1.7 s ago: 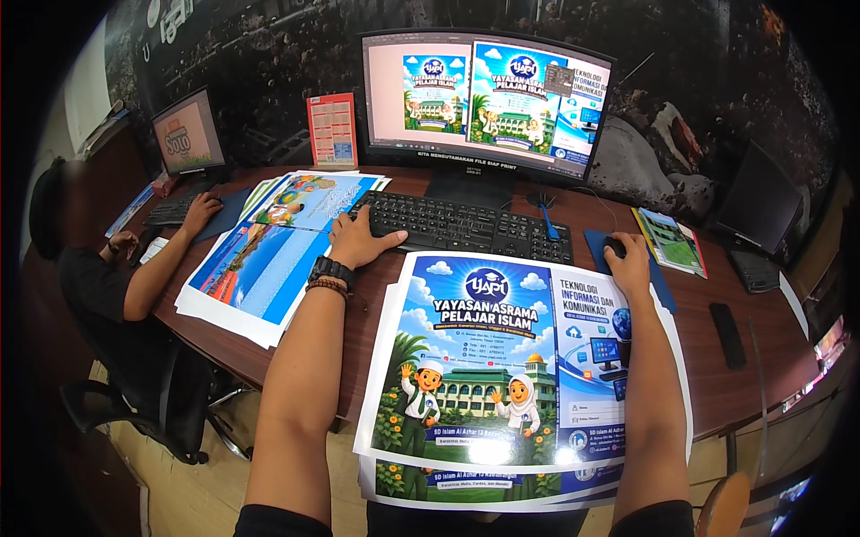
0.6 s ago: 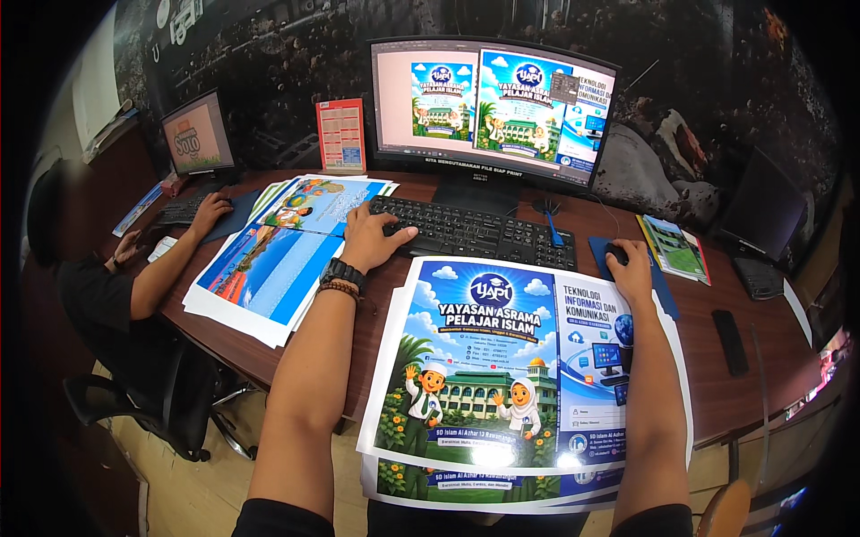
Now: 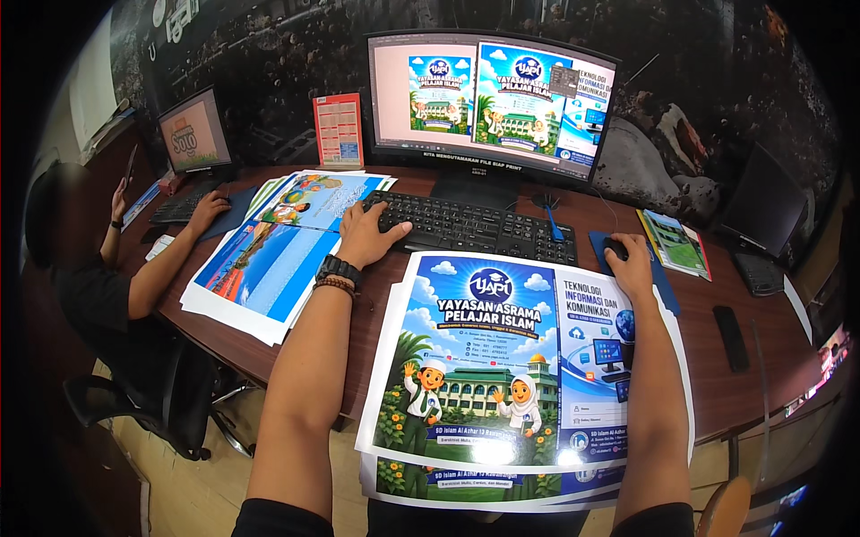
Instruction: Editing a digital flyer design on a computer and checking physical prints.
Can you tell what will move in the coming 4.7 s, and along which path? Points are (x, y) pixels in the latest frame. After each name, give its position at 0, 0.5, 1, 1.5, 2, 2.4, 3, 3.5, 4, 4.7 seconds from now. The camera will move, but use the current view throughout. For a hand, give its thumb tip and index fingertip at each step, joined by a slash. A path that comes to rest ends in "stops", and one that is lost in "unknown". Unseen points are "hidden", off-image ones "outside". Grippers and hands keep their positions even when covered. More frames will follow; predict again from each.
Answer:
right hand: (610, 252)/(616, 238) (609, 253)/(615, 238) (609, 253)/(615, 239) (608, 253)/(615, 238) (568, 208)/(567, 192) (387, 240)/(388, 223) (370, 228)/(382, 215) (363, 237)/(371, 222) (360, 233)/(370, 217) (360, 240)/(377, 219)

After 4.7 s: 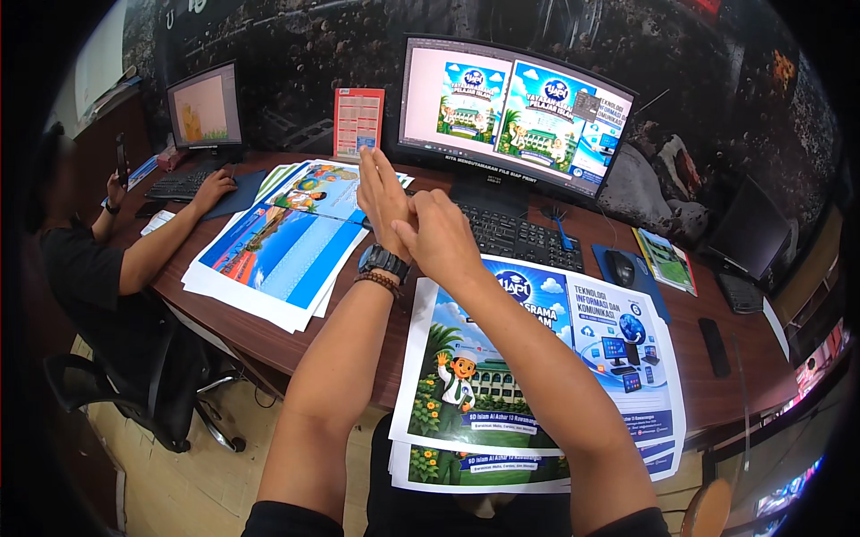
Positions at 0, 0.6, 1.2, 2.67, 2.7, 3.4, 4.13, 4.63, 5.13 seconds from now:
left hand: (412, 183)/(376, 148) (428, 185)/(377, 149) (423, 181)/(376, 148) (425, 220)/(392, 199) stops
right hand: (396, 231)/(414, 213) (394, 223)/(400, 200) (400, 225)/(413, 206) (608, 262)/(618, 248) (608, 262)/(615, 249) stops

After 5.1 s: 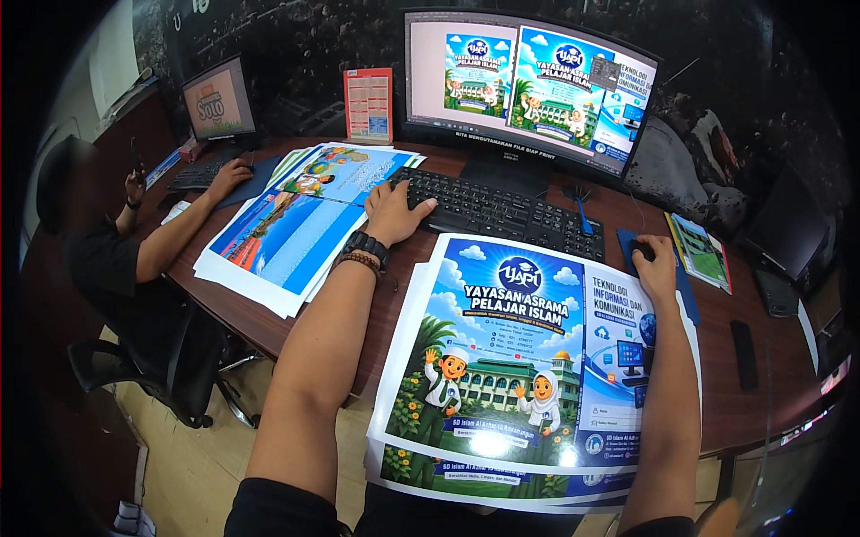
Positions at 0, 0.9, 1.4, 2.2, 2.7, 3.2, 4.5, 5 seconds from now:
right hand: (639, 254)/(642, 241) (637, 254)/(642, 241) (637, 253)/(641, 241) (635, 252)/(641, 237) (635, 253)/(640, 239) (636, 252)/(642, 239) (634, 253)/(640, 240) (617, 249)/(606, 252)

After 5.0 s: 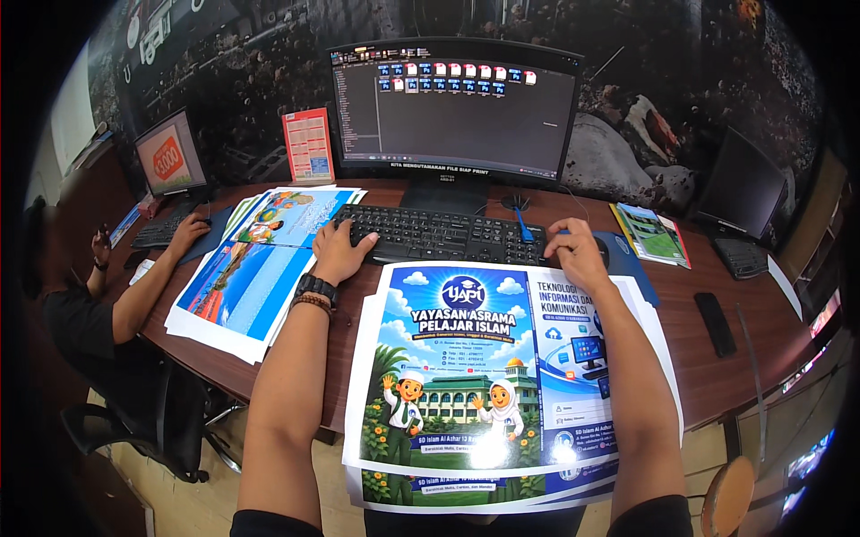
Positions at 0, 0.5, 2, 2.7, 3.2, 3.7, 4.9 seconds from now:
right hand: (562, 250)/(552, 254) (585, 240)/(581, 233) (582, 249)/(585, 233) stops

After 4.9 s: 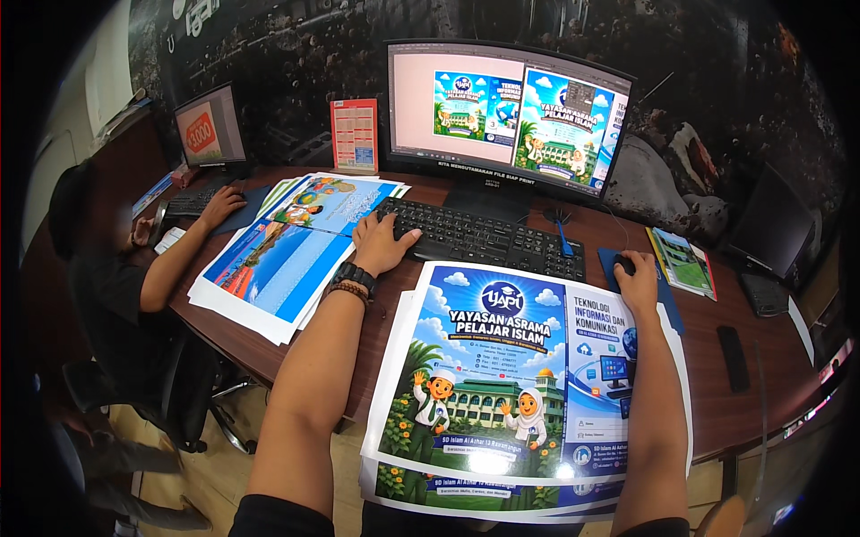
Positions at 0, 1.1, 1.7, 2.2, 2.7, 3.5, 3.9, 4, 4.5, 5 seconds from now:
left hand: (418, 235)/(391, 217) (418, 235)/(406, 220) stops

